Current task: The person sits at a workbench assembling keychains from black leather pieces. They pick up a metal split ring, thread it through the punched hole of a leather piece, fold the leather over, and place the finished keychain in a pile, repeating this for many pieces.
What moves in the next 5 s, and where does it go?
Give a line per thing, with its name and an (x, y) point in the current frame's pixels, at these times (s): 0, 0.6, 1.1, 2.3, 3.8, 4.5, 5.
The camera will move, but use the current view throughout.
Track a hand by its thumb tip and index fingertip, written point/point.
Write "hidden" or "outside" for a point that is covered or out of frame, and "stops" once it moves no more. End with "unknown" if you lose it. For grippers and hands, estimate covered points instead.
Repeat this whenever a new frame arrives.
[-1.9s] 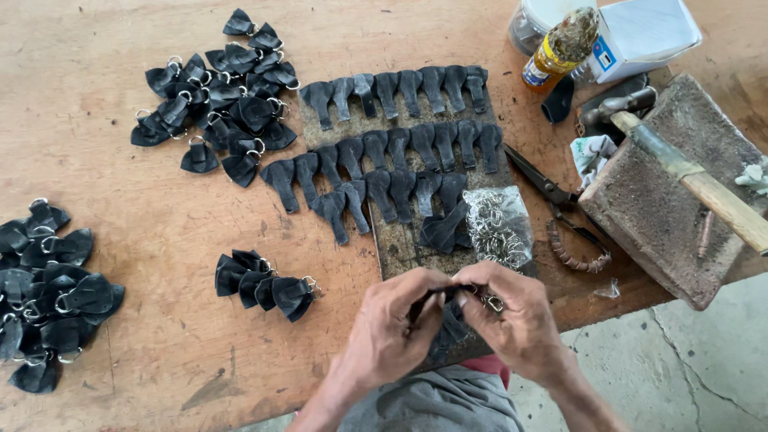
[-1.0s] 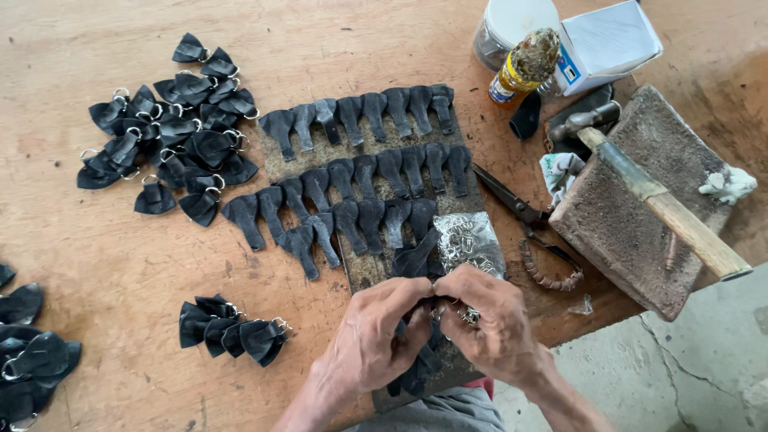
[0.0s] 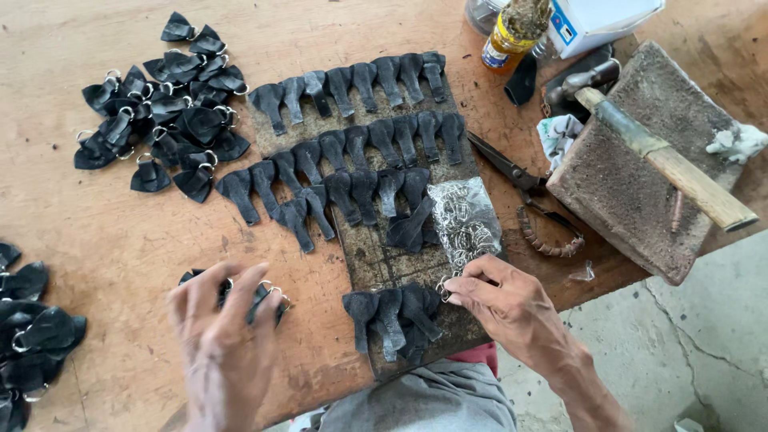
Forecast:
black leather piece: (410, 227) (420, 229) (395, 249) (405, 263) (405, 262) (411, 244) (408, 241)
metal ring: (446, 288) (477, 263) (468, 258) (423, 262) (426, 263) (437, 236) (435, 231)
left hand: (272, 296)/(261, 266) (401, 248)/(407, 229) (389, 262)/(399, 230) (414, 272)/(406, 246) (420, 286)/(402, 242) (357, 236)/(373, 221) (356, 235)/(372, 223)
right hand: (454, 303)/(446, 288) (484, 279)/(477, 260) (477, 270)/(475, 252) (426, 280)/(422, 255) (434, 277)/(426, 245) (435, 244)/(430, 227) (430, 237)/(428, 226)

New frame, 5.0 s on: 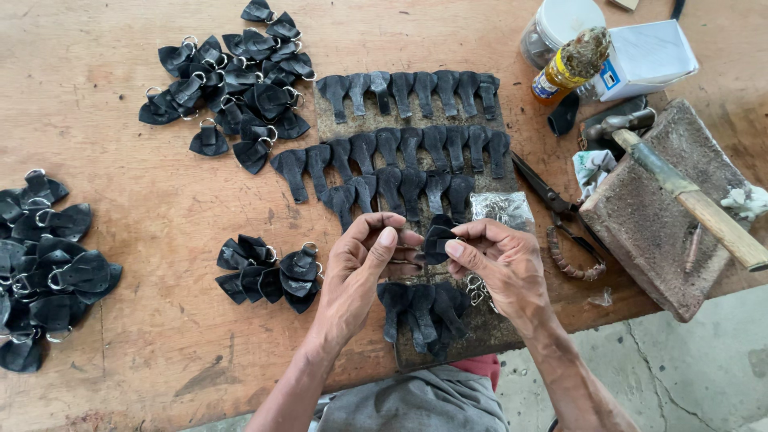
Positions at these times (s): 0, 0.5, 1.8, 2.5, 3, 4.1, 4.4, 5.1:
black leather piece: (437, 245) (434, 247) (426, 260) (425, 290) (427, 288) (430, 304) (414, 285) hidden
metal ring: (457, 241) hidden (442, 258) (452, 296) (453, 289) hidden hidden (298, 243)
left hand: (388, 231)/(401, 224) (385, 229)/(404, 226) (418, 273)/(415, 259) (424, 299)/(426, 283) (419, 301)/(425, 277) (423, 305)/(428, 296) (401, 294)/(409, 276) (347, 250)/(341, 236)
right hand: (453, 247)/(451, 236) (449, 248)/(448, 236) (434, 269)/(437, 259) (453, 304)/(450, 299) (442, 293)/(437, 283) (440, 297)/(443, 294) (425, 301)/(426, 284) (477, 295)/(459, 282)

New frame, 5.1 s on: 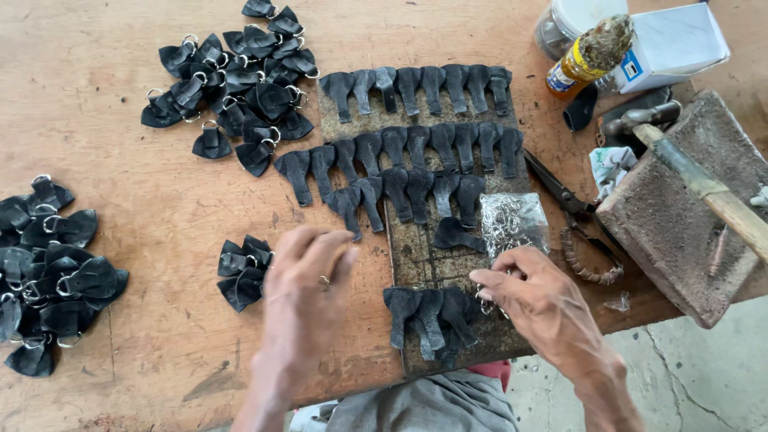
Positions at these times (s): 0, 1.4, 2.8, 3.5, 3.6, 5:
black leather piece: (456, 236) (426, 263) stops
metal ring: (485, 288) (460, 268) (440, 271) (445, 269) (446, 262) (451, 254)
left hand: (353, 251)/(347, 237) (419, 272)/(417, 254) (422, 275)/(426, 257) (447, 288)/(428, 267) (442, 280)/(426, 266) (399, 250)/(417, 246)
right hand: (487, 296)/(469, 282) (468, 270)/(464, 254) (449, 282)/(444, 254) (449, 274)/(455, 251) (451, 272)/(456, 250) (452, 260)/(445, 243)

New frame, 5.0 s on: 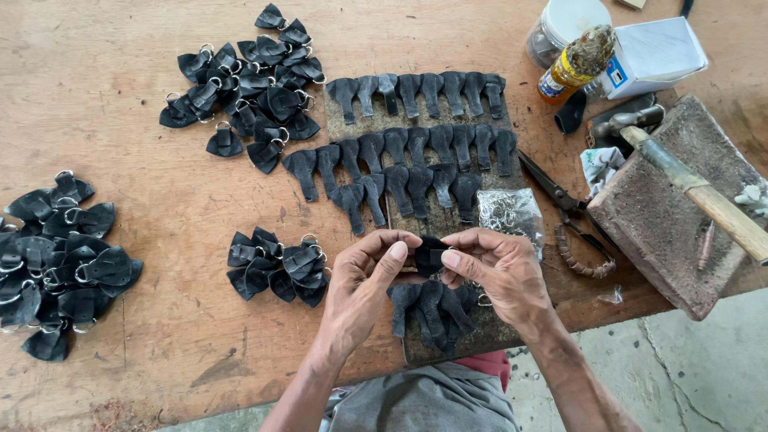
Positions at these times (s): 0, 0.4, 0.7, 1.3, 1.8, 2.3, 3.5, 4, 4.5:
black leather piece: (430, 254) (435, 250) (436, 247) (437, 249) (438, 246) (435, 248) (429, 276) (427, 266) (431, 299)
metal ring: (450, 252) hidden hidden hidden (460, 248) hidden (446, 276) hidden hidden
left hand: (400, 246)/(417, 243) (373, 230)/(383, 227) (356, 226)/(369, 228) (395, 241)/(404, 230) (437, 260)/(437, 248) (429, 262)/(423, 254) (419, 285)/(429, 271) (416, 276)/(422, 257) (429, 297)/(431, 295)
right hand: (451, 259)/(445, 243) (455, 252)/(450, 236) (455, 250)/(452, 233) (455, 251)/(452, 236) (454, 253)/(450, 244) (453, 255)/(442, 241) (437, 279)/(441, 272) (438, 279)/(434, 264) (448, 298)/(444, 293)

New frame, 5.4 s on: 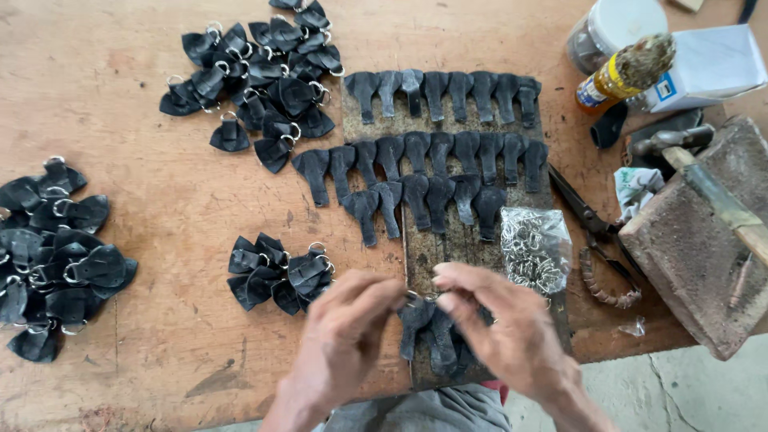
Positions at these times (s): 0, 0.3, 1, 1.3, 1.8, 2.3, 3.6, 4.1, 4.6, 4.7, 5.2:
black leather piece: (397, 302) (313, 255) stops
metal ring: (412, 296) (333, 247) stops
black leather piece: (412, 326) (412, 326) (410, 330) (409, 312) (389, 315) (413, 296) (417, 289) (433, 293) (434, 283) (433, 275) (432, 276)
metal ring: hidden hidden (490, 291) (447, 341) (446, 303) (455, 292) (449, 286) (449, 299) (447, 290) (445, 285) (450, 281)
left hand: (387, 302)/(401, 285) (307, 286)/(303, 270) (393, 339)/(418, 306) (396, 329)/(418, 291) (404, 319)/(398, 300) (412, 297)/(406, 277) (428, 292)/(426, 276) (435, 298)/(429, 273) (439, 301)/(430, 282) (454, 321)/(428, 282) (441, 297)/(418, 265)
right hand: (447, 307)/(439, 281) (527, 299)/(512, 280) (490, 303)/(491, 284) (448, 350)/(448, 339) (451, 308)/(446, 302) (470, 293)/(463, 282) (453, 298)/(450, 272) (462, 323)/(444, 267) (455, 294)/(453, 280) (452, 293)/(450, 278) (449, 293)/(446, 262)

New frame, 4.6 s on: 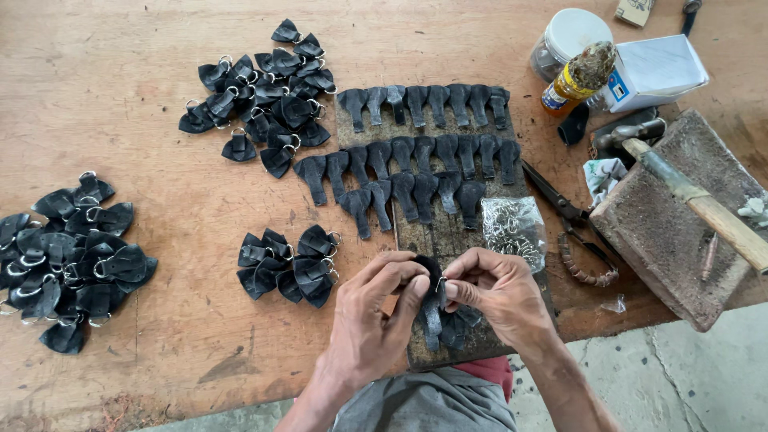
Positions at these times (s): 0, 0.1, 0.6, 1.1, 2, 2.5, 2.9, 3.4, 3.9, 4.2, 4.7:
metal ring: (442, 286) (440, 282) (443, 274) (450, 261) hidden hidden hidden hidden (454, 264) (448, 264) (436, 263)
left hand: (432, 288)/(423, 272) (447, 305)/(420, 272) (434, 284)/(411, 258) (391, 252)/(397, 247) (386, 250)/(405, 252) (392, 251)/(416, 257) (410, 253)/(429, 260) (432, 275)/(433, 259) (424, 274)/(429, 264) (423, 276)/(425, 280) (414, 274)/(419, 263)
right hand: (449, 288)/(447, 277) (447, 288)/(444, 276) (443, 288)/(440, 261) (448, 269)/(441, 252) (452, 265)/(448, 250) (450, 266)/(447, 254) (448, 266)/(446, 261) (448, 266)/(448, 264) (452, 271)/(447, 265) (439, 273)/(437, 279) (437, 273)/(436, 264)

